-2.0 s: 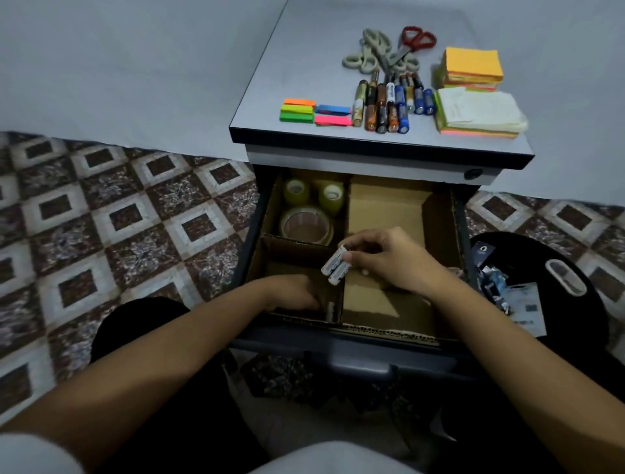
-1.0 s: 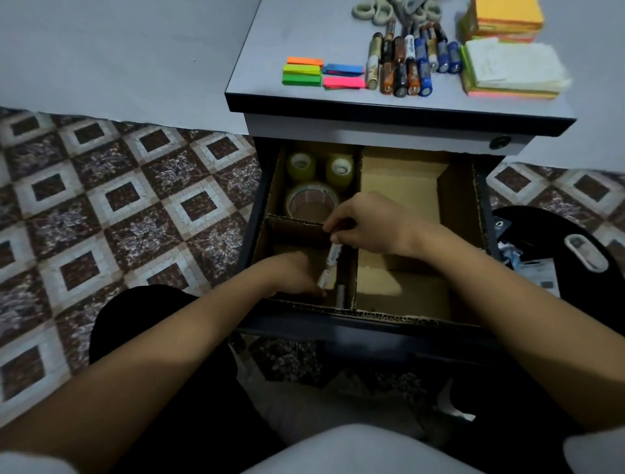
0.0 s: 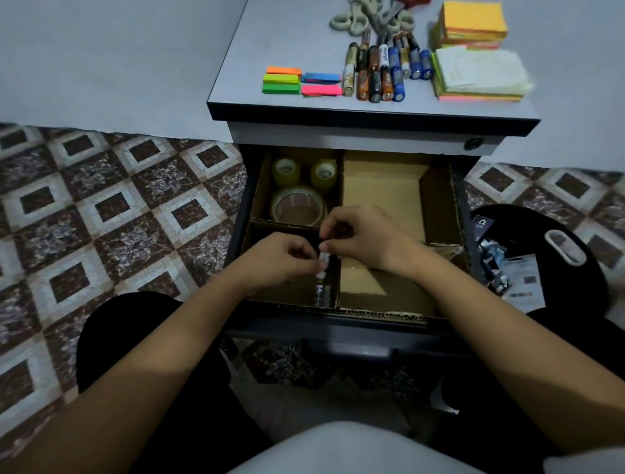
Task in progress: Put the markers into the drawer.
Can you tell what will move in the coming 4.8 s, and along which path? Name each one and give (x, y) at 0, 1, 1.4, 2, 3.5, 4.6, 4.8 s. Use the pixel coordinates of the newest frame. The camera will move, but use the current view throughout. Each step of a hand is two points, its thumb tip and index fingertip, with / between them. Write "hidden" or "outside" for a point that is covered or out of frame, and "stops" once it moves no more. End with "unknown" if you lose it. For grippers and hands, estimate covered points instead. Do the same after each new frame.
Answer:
white battery: (323, 263) (312, 295) stops
gold and copper battery pair: (355, 83) (355, 83) (355, 83) (355, 83) (365, 77) (361, 76) (362, 66)
blue and copper battery pair: (393, 85) (393, 85) (393, 85) (393, 85) (398, 87) (401, 90) (405, 85)
left hand: (329, 263)/(323, 267) (309, 291)/(299, 297) (335, 206)/(333, 213) (346, 57)/(343, 57) (367, 62)/(358, 51) (370, 71)/(358, 57) (369, 62)/(359, 46)
right hand: (317, 244)/(315, 236) (420, 240)/(428, 222) (419, 174)/(418, 162) (396, 74)/(421, 65) (389, 74)/(405, 69) (390, 80)/(405, 74) (393, 68)/(406, 69)

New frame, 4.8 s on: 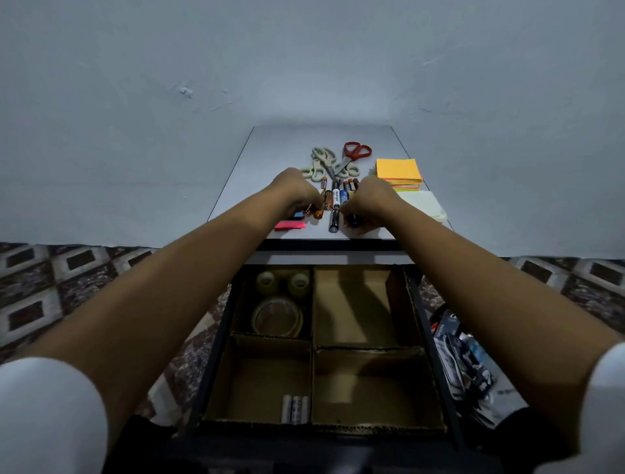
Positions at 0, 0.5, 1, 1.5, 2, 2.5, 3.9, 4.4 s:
gold and copper battery pair: (314, 212) (296, 284) (277, 390) (277, 401) (272, 410) stops
blue and copper battery pair: (352, 219) (342, 281) (325, 356) (320, 348) (273, 370) (254, 393) (253, 409) (255, 408)
left hand: (321, 207)/(312, 200) (297, 289)/(295, 285) (281, 392)/(275, 391) (267, 386)/(283, 382) (238, 324)/(253, 315) (236, 321)/(231, 298) stops
right hand: (340, 209)/(350, 209) (333, 279)/(337, 284) (314, 352)/(315, 354) (310, 346)/(311, 348) (264, 370)/(269, 371) (253, 389)/(261, 387) (263, 390)/(233, 403) (266, 375)/(235, 380)

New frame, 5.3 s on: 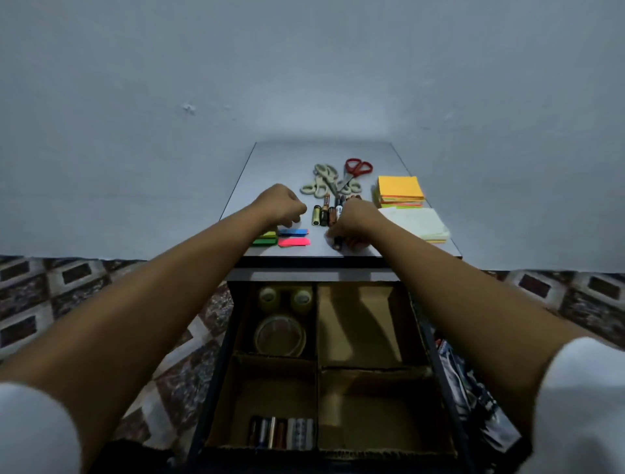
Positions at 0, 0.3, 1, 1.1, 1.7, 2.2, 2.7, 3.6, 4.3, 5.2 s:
black battery: (338, 240) (348, 233) (343, 234) (335, 251) (303, 366) (297, 374) (244, 408) (243, 430) stops
yellow-green battery: (316, 215) (316, 215) (304, 198) (298, 218) (263, 335) (234, 430) stops
left hand: (302, 206)/(301, 213) (313, 207)/(307, 209) (304, 195)/(299, 198) (296, 216)/(291, 218) (255, 418)/(256, 411) (249, 397)/(250, 401) (234, 344)/(230, 320) (235, 342)/(230, 315) (320, 193)/(321, 199) unknown
right hand: (326, 236)/(342, 230) (341, 225)/(350, 228) (336, 227)/(346, 232) (328, 245)/(336, 251) (296, 357)/(300, 364) (290, 365)/(294, 367) (239, 403)/(245, 391) (257, 377)/(245, 371) (364, 201)/(365, 206) unknown

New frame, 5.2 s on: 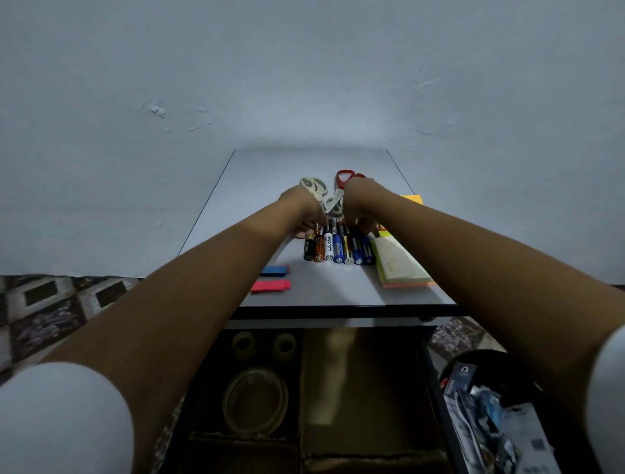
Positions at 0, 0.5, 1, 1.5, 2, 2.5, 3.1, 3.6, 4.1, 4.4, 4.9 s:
small copper and black battery pair: hidden hidden (314, 228) (315, 229) (310, 228) (309, 226) (306, 211) (293, 342) outside outside outside
small orange and black battery pair: hidden hidden (356, 228) (358, 215) (359, 212) (359, 216) (351, 212) (326, 356) outside outside outside

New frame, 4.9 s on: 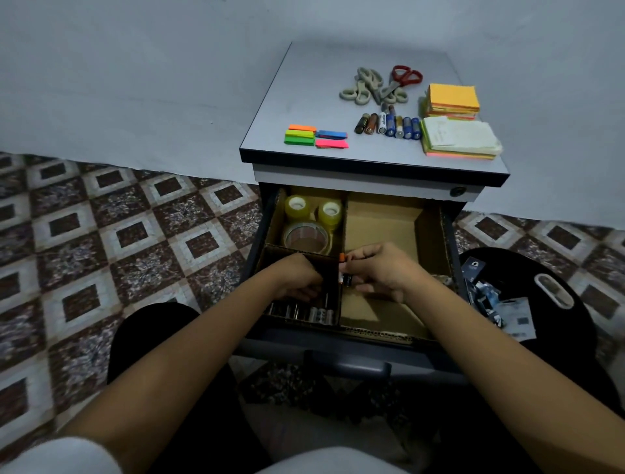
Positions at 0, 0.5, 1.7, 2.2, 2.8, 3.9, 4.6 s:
small orange and black battery pair: (345, 269) (328, 270) (311, 296) (312, 298) stops
left hand: (324, 280)/(327, 281) (327, 274)/(330, 273) (308, 285)/(317, 288) (306, 291)/(317, 284) (321, 273)/(326, 265) (380, 99)/(379, 100) (380, 103)/(382, 99)
right hand: (338, 270)/(341, 265) (332, 260)/(329, 260) (425, 288)/(436, 264) (424, 285)/(436, 260) (421, 262)/(429, 242) (400, 100)/(410, 93) (391, 102)/(395, 98)

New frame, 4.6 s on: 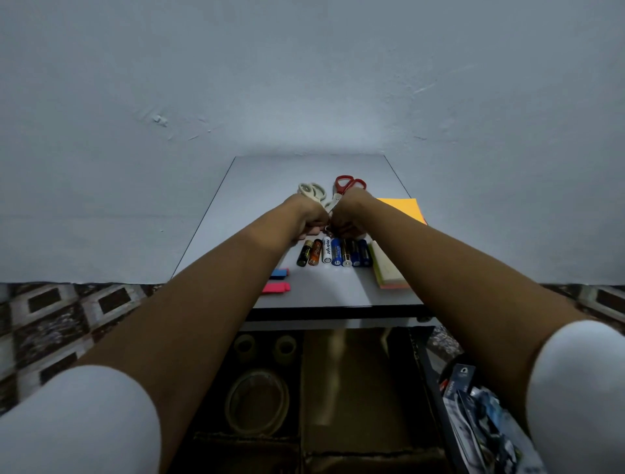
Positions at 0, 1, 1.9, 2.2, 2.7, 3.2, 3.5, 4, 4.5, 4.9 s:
small gray battery: (323, 231) (289, 222) (286, 331) outside outside outside stops
small orange-tipped black battery: (334, 231) (328, 230) (315, 338) outside outside outside outside outside outside outside
left hand: (323, 222)/(324, 222) (296, 218)/(294, 217) (287, 326)/(288, 328) (265, 472)/(268, 473) outside outside outside (262, 466)/outside outside (266, 458)/outside
right hand: (335, 221)/(337, 219) (324, 221)/(327, 217) (310, 327)/(320, 338) (292, 469)/outside outside outside outside (375, 457)/(377, 429) (410, 458)/(420, 411) (406, 445)/(411, 400)

